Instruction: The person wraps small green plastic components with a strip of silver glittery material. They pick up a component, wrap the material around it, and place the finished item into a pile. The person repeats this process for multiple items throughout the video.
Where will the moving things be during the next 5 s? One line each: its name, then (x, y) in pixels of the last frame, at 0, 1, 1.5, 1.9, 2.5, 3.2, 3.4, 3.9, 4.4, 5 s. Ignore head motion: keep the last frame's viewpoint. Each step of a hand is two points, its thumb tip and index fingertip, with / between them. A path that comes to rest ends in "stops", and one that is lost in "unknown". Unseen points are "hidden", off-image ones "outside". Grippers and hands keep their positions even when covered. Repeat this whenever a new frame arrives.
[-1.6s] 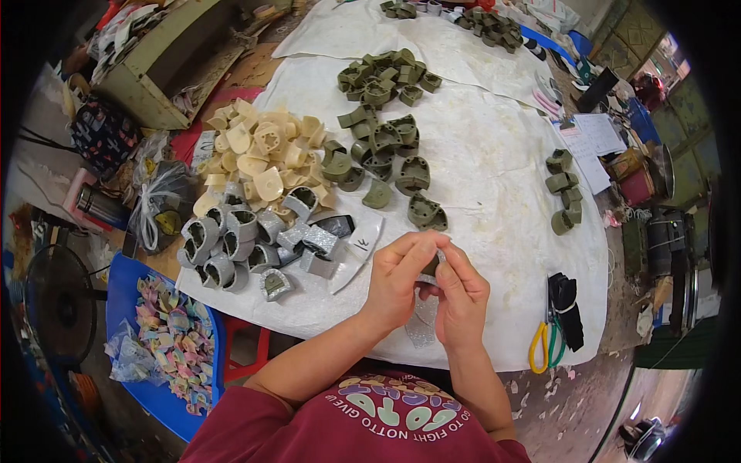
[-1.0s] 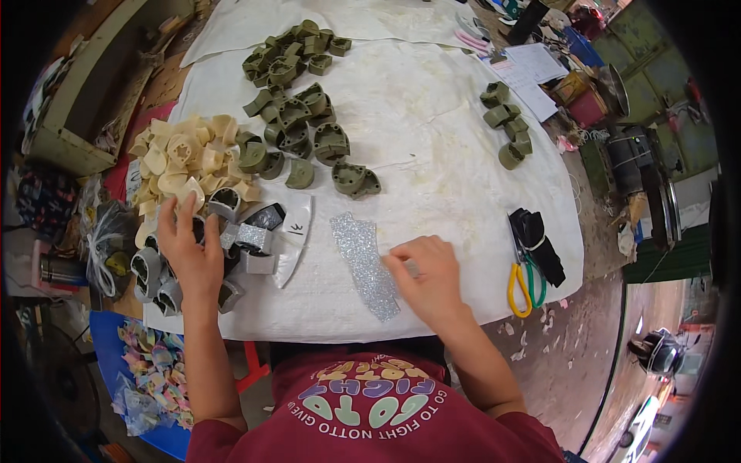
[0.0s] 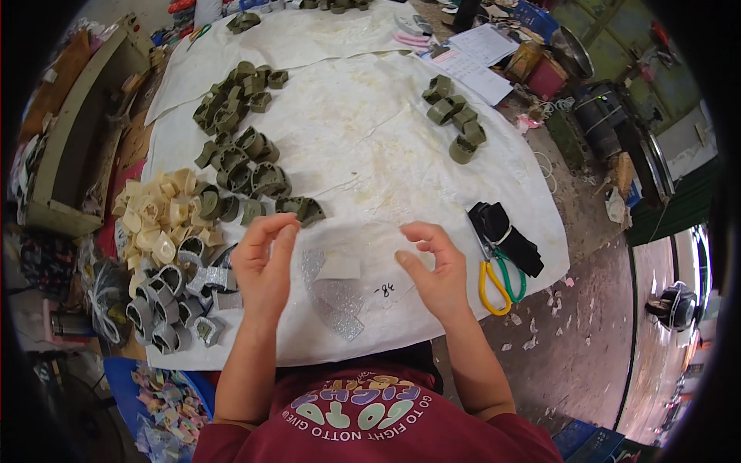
green plastic component: (441, 111) (441, 111) (413, 107) (396, 229) (312, 256) (312, 267) (310, 268) (306, 261) (355, 290) (342, 273)
silver glitter strip: (337, 281) (479, 265) (484, 260) (382, 288) (372, 292) (333, 283) (333, 283) (342, 258) (395, 248) (394, 253)
left hand: (291, 235)/(295, 223) (436, 128)/(430, 113) (398, 105)/(401, 96) (384, 234)/(392, 210) (307, 270)/(310, 232) (286, 260)/(307, 226) (288, 263)/(307, 225) (327, 276)/(274, 209) (369, 317)/(328, 237) (363, 303)/(335, 253)
right hand: (400, 256)/(407, 233) (483, 262)/(482, 258) (487, 265)/(485, 256) (387, 293)/(387, 280) (384, 287)/(370, 266) (347, 277)/(339, 225) (348, 277)/(341, 223) (386, 269)/(408, 219) (390, 272)/(377, 257) (378, 269)/(384, 244)

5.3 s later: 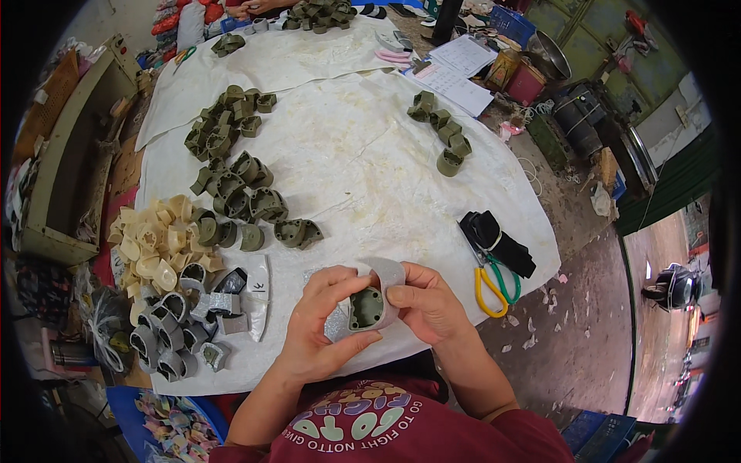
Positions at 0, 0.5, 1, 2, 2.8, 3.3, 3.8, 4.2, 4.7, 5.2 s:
green plastic component: (366, 308) (359, 301) (360, 296) (358, 289) (358, 286) (331, 284) (305, 284) (315, 307) (304, 296) (281, 280)
silver glitter strip: (386, 275) (389, 278) (373, 292) (358, 289) (350, 283) (325, 291) (295, 289) (315, 307) (300, 298) (276, 288)
left hand: (377, 335)/(366, 278) (377, 328)/(358, 291) (370, 330)/(363, 282) (352, 321)/(349, 280) (324, 294)/(346, 264) (346, 294)/(327, 247) (311, 315)/(266, 237) (334, 334)/(277, 248) (335, 330)/(270, 247) (308, 314)/(258, 247)
right hand: (391, 290)/(378, 271) (386, 283)/(384, 259) (381, 303)/(383, 289) (366, 311)/(374, 284) (370, 277)/(365, 261) (338, 261)/(319, 247) (289, 290)/(279, 267) (306, 268)/(282, 266) (310, 268)/(280, 258) (299, 282)/(278, 236)

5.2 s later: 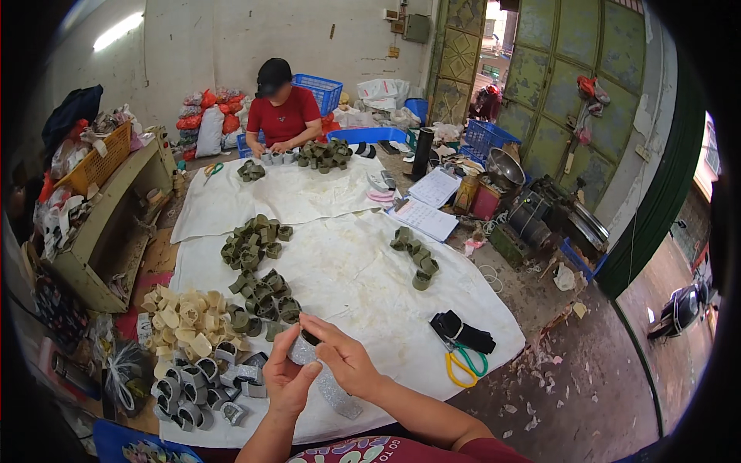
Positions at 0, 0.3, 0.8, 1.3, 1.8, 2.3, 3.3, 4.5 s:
green plastic component: (306, 346) (310, 352) (316, 368) (316, 356) (310, 362) (307, 356) (295, 358) (185, 357)
silver glitter strip: (302, 351) (305, 356) (316, 372) (316, 370) (310, 371) (309, 362) (297, 362) (185, 357)
left hand: (321, 369)/(293, 325) (320, 375)/(289, 320) (307, 376)/(293, 325) (330, 376)/(301, 333) (297, 373)/(297, 317) (297, 368)/(285, 314) (289, 335)/(294, 317) (325, 370)/(324, 362)
right hand: (318, 346)/(306, 320) (318, 341)/(299, 331) (317, 365)/(302, 356) (320, 345)/(315, 334) (304, 384)/(292, 345) (307, 372)/(294, 335) (307, 339)/(292, 334) (334, 358)/(339, 354)

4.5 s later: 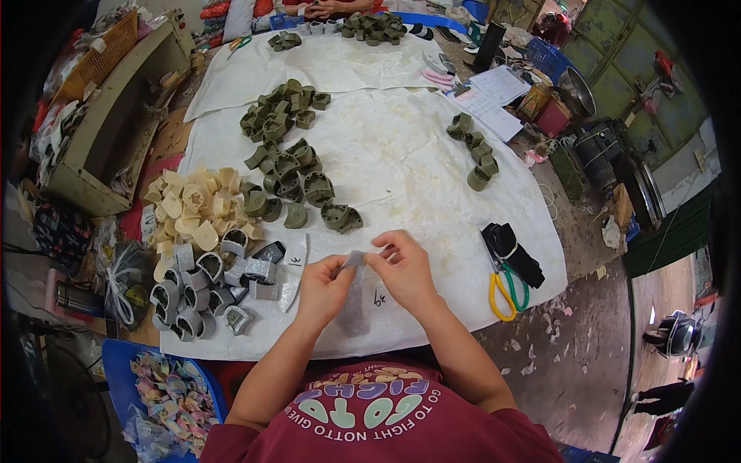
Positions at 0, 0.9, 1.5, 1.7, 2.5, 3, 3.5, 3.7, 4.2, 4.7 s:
green plastic component: (478, 179) (478, 179) (478, 179) (476, 176) (395, 238) (351, 269) (354, 263) (355, 263) (353, 262) (389, 279)
silver glitter strip: (353, 292) (396, 283) (498, 273) (496, 280) (452, 269) (375, 283) (375, 279) (375, 279) (381, 277) (425, 251)
left hand: (353, 270)/(352, 259) (355, 257)/(360, 257) (482, 194)/(471, 172) (483, 184)/(472, 168) (381, 235)/(393, 219) (342, 268)/(358, 238) (337, 256)/(347, 228) (339, 255)/(347, 226) (371, 275)/(350, 219) (399, 304)/(359, 224)
right hand: (368, 257)/(373, 252) (442, 268)/(431, 256) (516, 266)/(503, 258) (510, 268)/(502, 262) (460, 264)/(457, 250) (385, 272)/(375, 235) (387, 271)/(381, 239) (386, 271)/(382, 239) (395, 265)/(395, 234) (422, 268)/(406, 258)

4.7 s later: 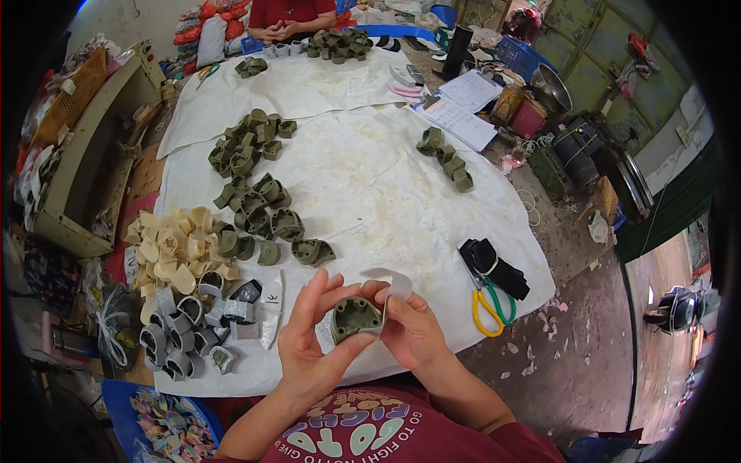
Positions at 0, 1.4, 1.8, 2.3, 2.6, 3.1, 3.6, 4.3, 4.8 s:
green plastic component: (357, 319) (357, 308) (363, 321) (345, 305) (349, 306) (356, 306) (358, 314) (348, 286) (345, 303)
silver glitter strip: (394, 285) (388, 295) (384, 300) (357, 295) (360, 296) (358, 304) (359, 315) (341, 295) (347, 303)
left hand: (371, 340)/(321, 267) (370, 337)/(357, 294) (364, 339)/(367, 301) (353, 327)/(345, 278) (352, 326)/(354, 282) (350, 330)/(349, 284) (346, 320)/(354, 283) (358, 306)/(338, 258) (361, 324)/(340, 261)
right hand: (393, 302)/(375, 293) (380, 301)/(376, 277) (385, 304)/(379, 293) (361, 325)/(365, 309) (362, 326)/(367, 313) (357, 325)/(354, 280) (363, 311)/(353, 284) (359, 280)/(343, 259) (350, 283)/(336, 262)

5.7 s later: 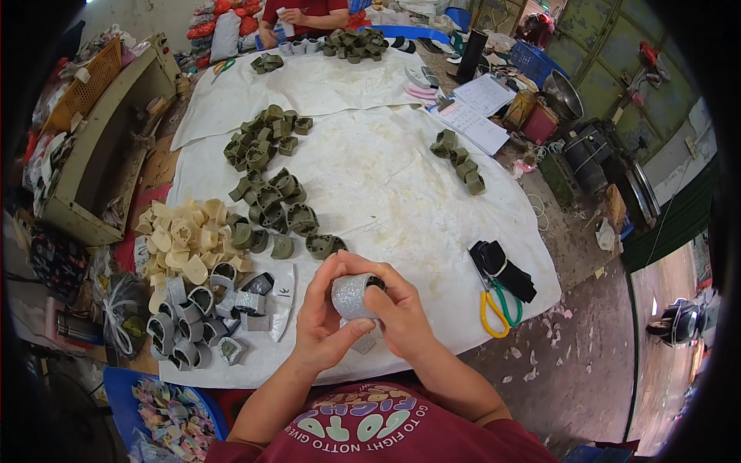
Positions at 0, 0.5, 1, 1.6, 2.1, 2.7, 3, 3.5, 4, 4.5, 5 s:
green plastic component: (357, 296) (354, 293) (357, 297) (351, 321) (355, 283) (354, 299) (360, 313) (360, 304) (339, 290) (316, 294) (169, 291)
silver glitter strip: (351, 297) (347, 294) (343, 297) (340, 320) (361, 279) (356, 314) (364, 326) (362, 314) (336, 279) (312, 291) (169, 291)
left hand: (371, 328)/(328, 254) (367, 325)/(328, 250) (348, 320)/(320, 246) (322, 334)/(335, 255) (366, 299)/(351, 260) (335, 310)/(339, 245) (344, 315)/(344, 254) (339, 306)/(331, 246) (327, 291)/(317, 236) (316, 279)/(325, 266) (166, 281)/(154, 270)
right hand: (373, 279)/(348, 263) (367, 285)/(349, 258) (375, 291)/(346, 274) (364, 299)/(339, 307) (360, 291)/(359, 264) (346, 334)/(339, 269) (348, 337)/(333, 297) (348, 322)/(335, 289) (355, 290)/(340, 265) (330, 293)/(318, 274) (339, 289)/(341, 273)

